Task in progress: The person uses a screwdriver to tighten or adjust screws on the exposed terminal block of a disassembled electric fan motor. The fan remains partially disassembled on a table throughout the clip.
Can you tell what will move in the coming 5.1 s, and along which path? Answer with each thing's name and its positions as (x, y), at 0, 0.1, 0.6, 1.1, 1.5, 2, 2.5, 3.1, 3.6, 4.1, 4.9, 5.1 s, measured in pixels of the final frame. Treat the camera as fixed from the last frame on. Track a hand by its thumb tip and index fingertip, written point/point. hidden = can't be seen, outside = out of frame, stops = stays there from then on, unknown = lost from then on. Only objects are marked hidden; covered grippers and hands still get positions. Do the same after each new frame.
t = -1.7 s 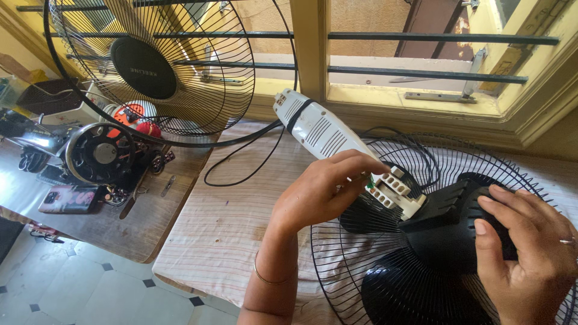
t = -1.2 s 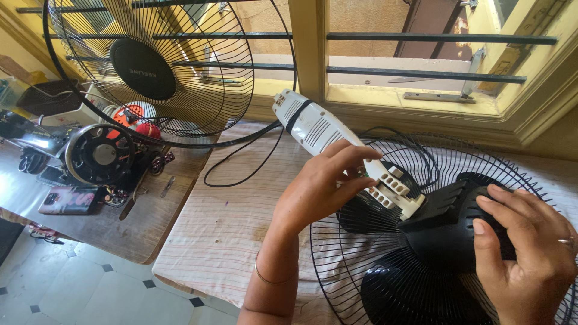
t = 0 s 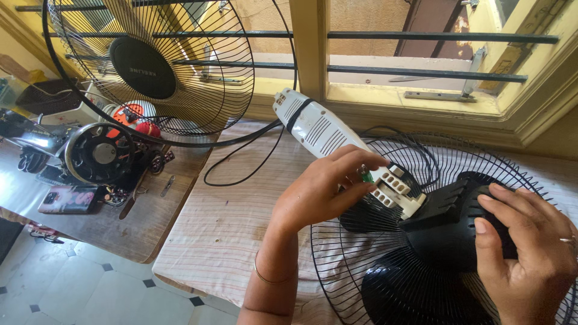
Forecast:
small green-handled screwdriver: (364, 176) (358, 172) (366, 178) (362, 183) (359, 187) (359, 179) (367, 185) (365, 186) (355, 177) (368, 182) stops
left hand: (374, 189)/(384, 165) (376, 180)/(378, 155) (365, 182)/(384, 164) (356, 181)/(380, 182) (361, 199)/(374, 190) (368, 187)/(375, 170) (364, 190)/(383, 180) (361, 190)/(385, 186) (372, 187)/(363, 169) (370, 188)/(388, 178) (363, 181)/(385, 170) (363, 180)/(385, 179)

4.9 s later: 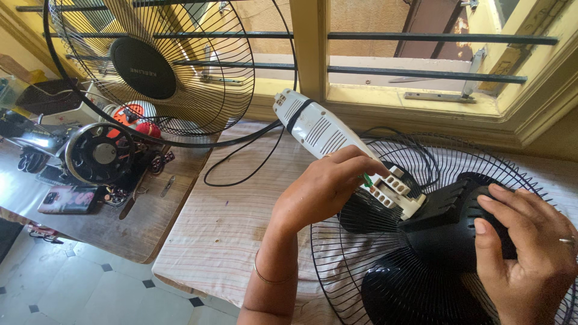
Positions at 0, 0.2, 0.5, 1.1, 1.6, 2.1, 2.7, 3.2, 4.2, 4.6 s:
left hand: (362, 182)/(385, 171) (363, 180)/(385, 179) (372, 185)/(371, 173) (365, 191)/(379, 189) (376, 189)/(376, 173) (367, 197)/(369, 184) (374, 194)/(375, 185) (365, 190)/(364, 180) (369, 188)/(377, 181) (371, 184)/(372, 172)

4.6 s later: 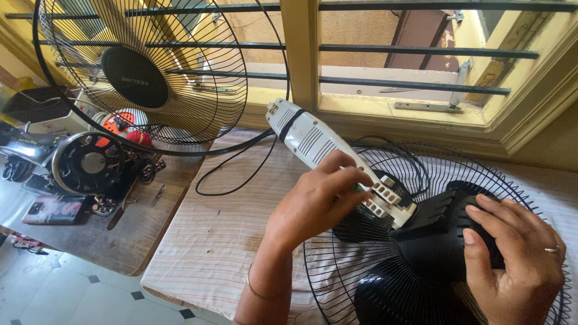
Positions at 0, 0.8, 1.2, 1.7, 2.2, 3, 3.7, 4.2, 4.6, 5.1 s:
small green-handled screwdriver: (363, 189) (367, 193) (372, 194) (368, 192) (369, 189) (369, 192) (373, 196) (373, 193) (368, 205) (359, 198)
left hand: (366, 196)/(367, 184) (366, 200)/(375, 187) (366, 194)/(382, 185) (365, 201)/(378, 191) (371, 189)/(387, 178) (366, 196)/(376, 182) (370, 201)/(377, 186) (371, 197)/(377, 186) (372, 213)/(370, 199) (360, 201)/(352, 193)

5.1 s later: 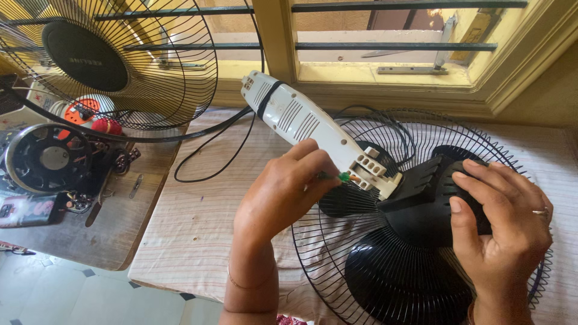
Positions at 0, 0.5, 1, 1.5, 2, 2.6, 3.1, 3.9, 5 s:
small green-handled screwdriver: (338, 177) (345, 187) (344, 190) (352, 173) (353, 172) (355, 174) (353, 168) (355, 170) (356, 165)
left hand: (339, 180)/(330, 172) (351, 191)/(350, 185) (355, 204)/(359, 192) (345, 176)/(372, 159) (349, 171)/(373, 155) (363, 176)/(370, 163) (362, 171)/(371, 161) (358, 166)/(370, 154) (365, 170)/(377, 149)

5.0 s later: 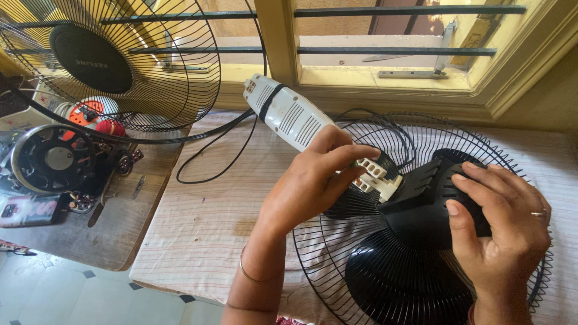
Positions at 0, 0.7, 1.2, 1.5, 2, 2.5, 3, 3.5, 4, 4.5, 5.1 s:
small green-handled screwdriver: (356, 166) (361, 183) (360, 175) (358, 177) (355, 181) (357, 174) (358, 179) (360, 181) (357, 173) (357, 187) (348, 178)
left hand: (365, 171)/(376, 150) (368, 195)/(378, 173) (366, 184)/(376, 160) (367, 191)/(375, 180) (367, 193)/(371, 178) (367, 185)/(372, 161) (369, 192)/(376, 173) (366, 191)/(375, 176) (367, 183)/(360, 166) (365, 198)/(372, 186) (373, 188)/(352, 172)

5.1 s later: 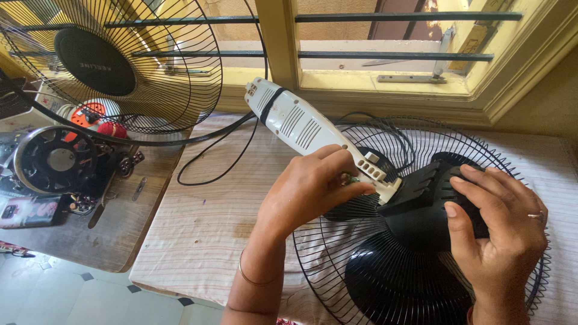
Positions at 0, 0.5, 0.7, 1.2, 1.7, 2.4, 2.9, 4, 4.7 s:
small green-handled screwdriver: (348, 180) (354, 175) (358, 182) (356, 180) (357, 176) (363, 176) (362, 172) (361, 179) (359, 168)
left hand: (372, 189)/(351, 173) (358, 179)/(363, 169) (361, 184)/(371, 175) (366, 183)/(370, 175) (366, 189)/(374, 168) (358, 179)/(382, 164) (367, 175)/(379, 159) (365, 181)/(381, 166) (365, 170)/(371, 140)

